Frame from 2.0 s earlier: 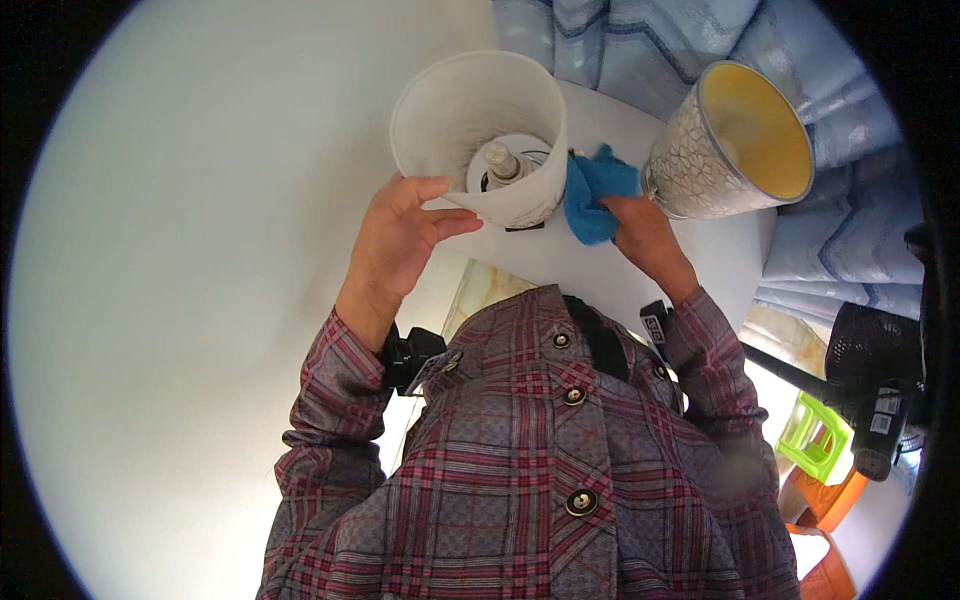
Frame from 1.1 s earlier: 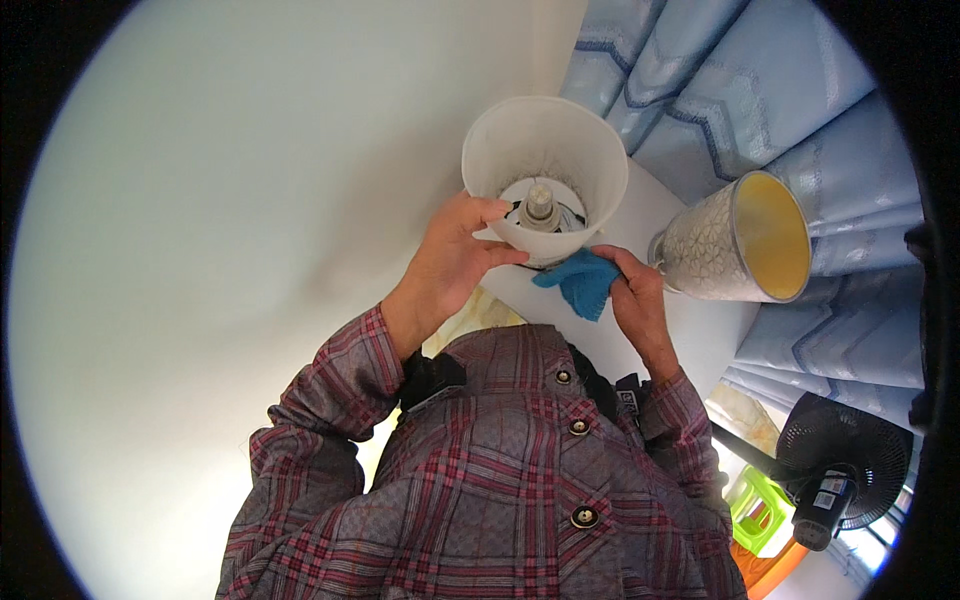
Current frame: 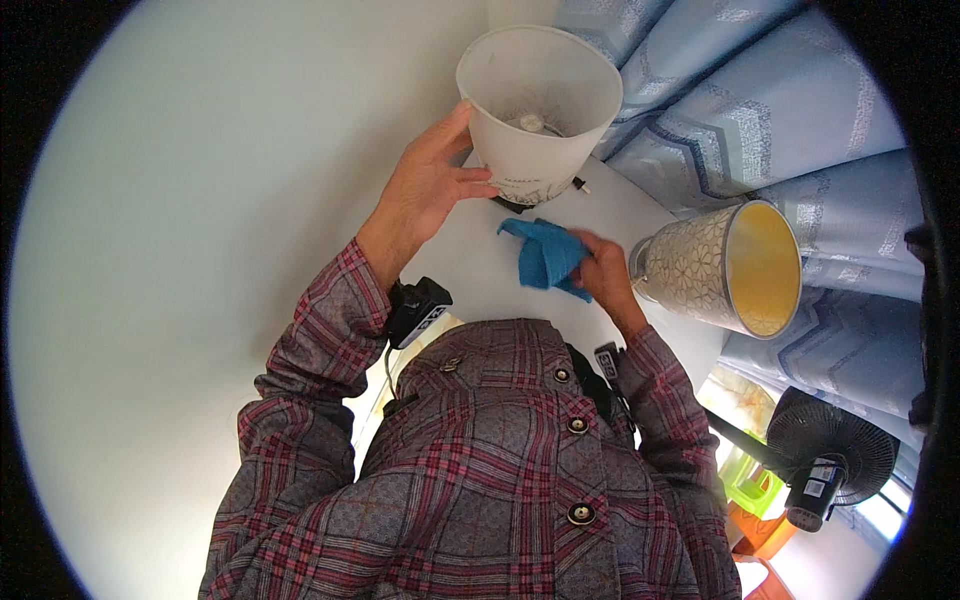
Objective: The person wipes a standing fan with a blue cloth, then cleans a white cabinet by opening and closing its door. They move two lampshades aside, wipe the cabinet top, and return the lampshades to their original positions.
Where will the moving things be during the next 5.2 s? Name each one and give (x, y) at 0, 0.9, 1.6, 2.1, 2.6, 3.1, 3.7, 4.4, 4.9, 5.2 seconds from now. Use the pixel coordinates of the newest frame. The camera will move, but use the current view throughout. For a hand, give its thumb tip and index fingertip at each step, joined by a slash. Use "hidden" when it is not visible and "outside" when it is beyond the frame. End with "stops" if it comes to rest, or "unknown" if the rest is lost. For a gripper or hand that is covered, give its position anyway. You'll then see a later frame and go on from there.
blue cloth: (546, 255) (591, 350) (686, 326) (692, 331) (583, 345) (531, 315) (596, 209) (466, 221) (529, 293) (498, 280)
lamp with white shade: (535, 120) (534, 140) stops
left hand: (460, 110)/(477, 117) (489, 329)/(475, 261) (477, 329)/(460, 255) (480, 329)/(461, 255) (493, 327)/(477, 257) (460, 303)/(436, 249) (448, 302)/(441, 253) (439, 310)/(437, 256) (449, 312)/(435, 251) (473, 325)/(478, 259)
right hand: (582, 264)/(567, 239) (588, 378)/(590, 362) (672, 345)/(688, 321) (680, 345)/(702, 326) (590, 375)/(586, 343) (548, 346)/(530, 314) (586, 237)/(598, 202) (482, 250)/(460, 216) (536, 319)/(522, 284) (510, 313)/(496, 278)

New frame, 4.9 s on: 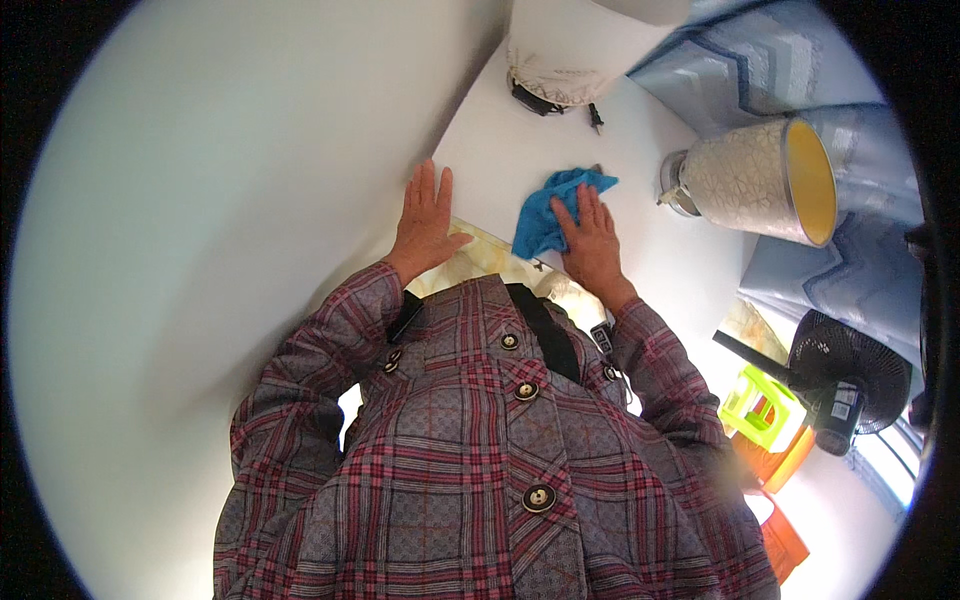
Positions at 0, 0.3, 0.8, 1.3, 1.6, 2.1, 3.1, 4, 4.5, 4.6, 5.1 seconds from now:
blue cloth: (555, 208) (519, 197) (602, 178) (666, 260) (655, 275) (720, 215) (669, 310) (529, 206) (586, 169) (589, 170) (614, 161)
left hand: (466, 235)/(448, 167) (494, 248)/(497, 173) (489, 253)/(491, 175) (513, 235)/(512, 167) (533, 250)/(541, 179) (525, 251)/(533, 178) (514, 247)/(516, 179) (485, 237)/(475, 172) (479, 222)/(454, 165) (477, 226)/(453, 167) (473, 232)/(451, 167)
right hand: (564, 237)/(548, 198) (534, 232)/(518, 193) (594, 209)/(608, 172) (643, 280)/(673, 252) (645, 300)/(663, 264) (703, 231)/(719, 206) (662, 332)/(674, 302) (533, 247)/(535, 199) (583, 199)/(594, 158) (591, 195)/(599, 158) (614, 183)/(622, 149)

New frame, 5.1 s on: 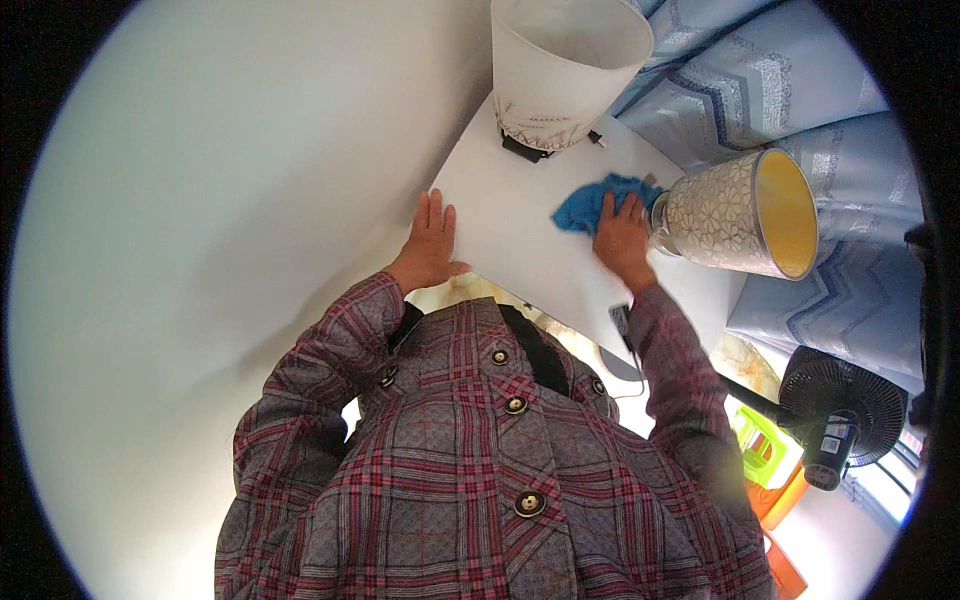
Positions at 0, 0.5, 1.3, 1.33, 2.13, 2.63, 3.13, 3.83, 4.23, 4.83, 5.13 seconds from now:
blue cloth: (603, 202) (565, 224) (543, 266) (537, 265) (603, 298) (654, 284) (694, 247) (684, 330) (625, 313) (596, 299) (592, 284)
left hand: (464, 269)/(446, 207) (464, 271)/(451, 210) (471, 264)/(461, 211) (475, 265)/(467, 212) (528, 299)/(544, 239) (520, 300)/(537, 237) (512, 300)/(536, 231) (518, 300)/(543, 232) (524, 303)/(548, 247) (489, 264)/(466, 208) (477, 268)/(468, 210)
right hand: (602, 224)/(611, 191) (565, 252)/(568, 211) (553, 299)/(541, 260) (550, 299)/(536, 261) (602, 327)/(610, 296) (635, 309)/(663, 273) (676, 268)/(698, 235) (663, 345)/(697, 321) (627, 341)/(632, 307) (590, 329)/(605, 289) (576, 312)/(598, 269)

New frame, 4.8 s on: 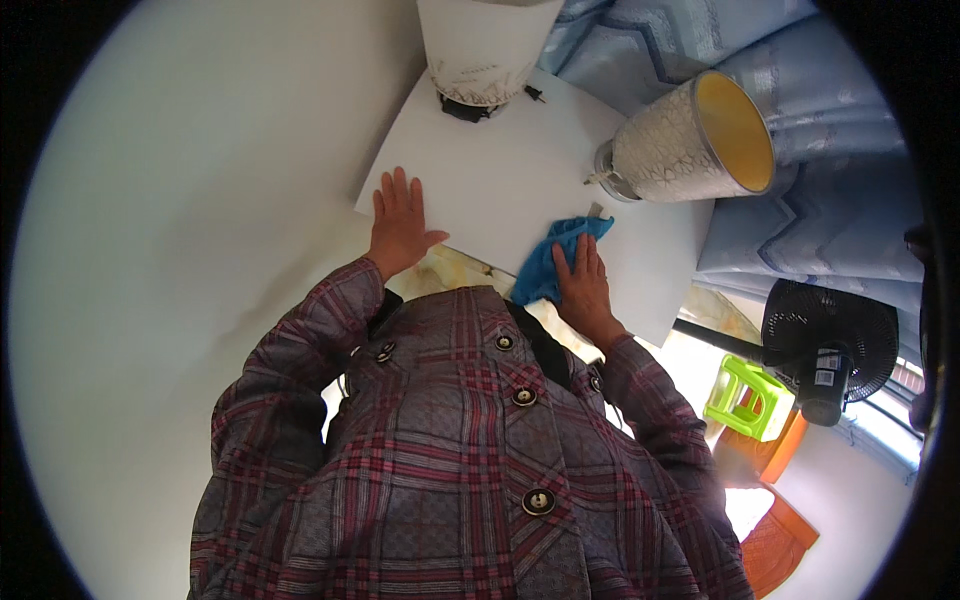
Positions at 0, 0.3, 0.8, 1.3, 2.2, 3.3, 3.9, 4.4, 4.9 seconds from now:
blue cloth: (557, 256) (550, 240) (537, 177) (439, 194) (494, 219) (593, 253) (674, 196) (648, 278) (628, 291)
left hand: (443, 233)/(415, 180) (431, 238)/(416, 181) (411, 222)/(391, 165) (411, 234)/(392, 168) (444, 250)/(440, 181) (502, 261)/(520, 198) (493, 265)/(508, 190) (494, 261)/(486, 182) (479, 251)/(461, 188)
right hand: (555, 288)/(565, 245) (537, 271)/(554, 224) (523, 210)/(537, 166) (460, 222)/(435, 186) (514, 256)/(498, 218) (593, 285)/(600, 248) (665, 218)/(677, 190) (637, 301)/(653, 269) (617, 312)/(635, 280)

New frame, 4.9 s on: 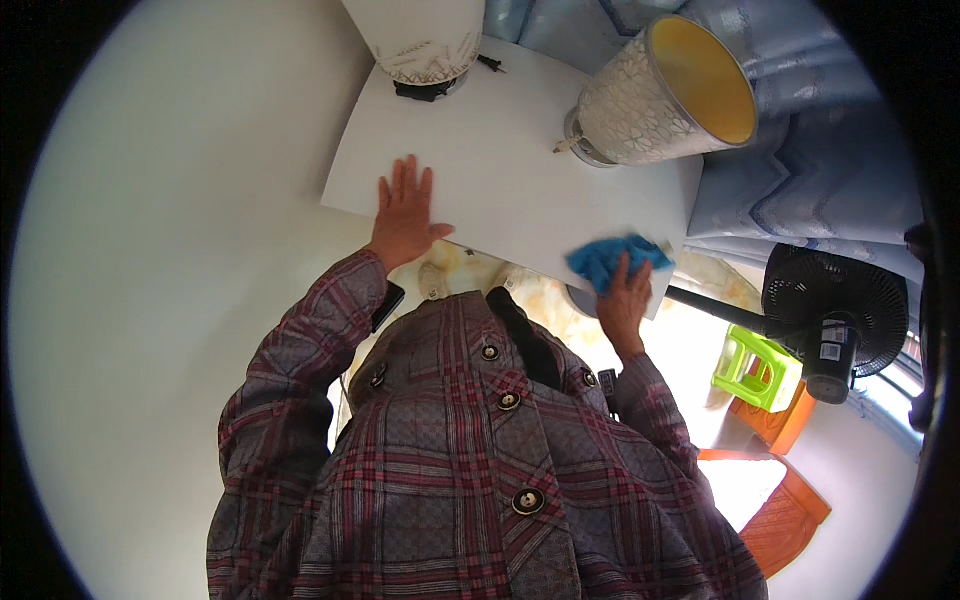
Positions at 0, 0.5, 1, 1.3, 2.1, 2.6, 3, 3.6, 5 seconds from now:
blue cloth: (615, 261) (507, 233) (486, 222) (571, 263) (502, 214) (501, 134) (484, 186) (536, 227) (500, 214)
right hand: (604, 284)/(622, 250) (518, 270)/(516, 226) (504, 254)/(494, 218) (562, 292)/(570, 248) (523, 252)/(504, 210) (484, 165)/(506, 122) (494, 221)/(487, 172) (550, 256)/(540, 216) (518, 247)/(494, 206)

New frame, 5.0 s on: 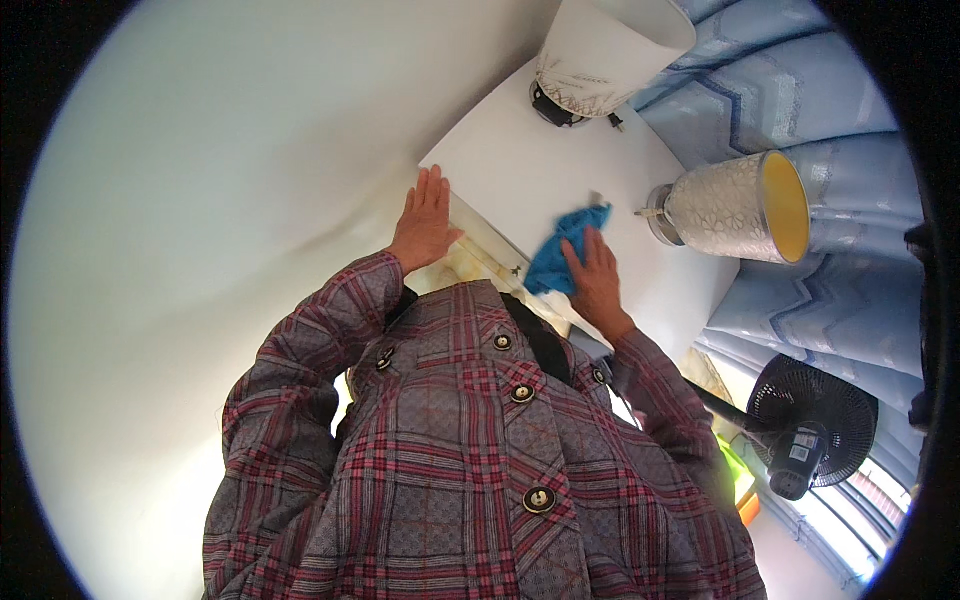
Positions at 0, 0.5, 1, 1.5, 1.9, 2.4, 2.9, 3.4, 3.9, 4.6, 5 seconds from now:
blue cloth: (564, 249) (504, 203) (500, 225) (598, 310) (637, 348) (671, 298) (708, 268) (684, 285) (639, 318) (645, 325) (571, 268)
left hand: (459, 231)/(443, 179) (425, 245)/(417, 197) (431, 233)/(430, 186) (521, 249)/(533, 199) (527, 263)/(548, 215) (537, 259)/(553, 200) (527, 261)/(544, 199) unknown
right hand: (566, 284)/(564, 240) (520, 233)/(496, 198) (525, 260)/(498, 239) (598, 340)/(603, 304) (628, 366)/(645, 335) (650, 316)/(679, 289) (690, 277)/(708, 255) (674, 304)/(699, 283) (625, 342)/(649, 316) (628, 343)/(652, 319) (586, 303)/(582, 266)

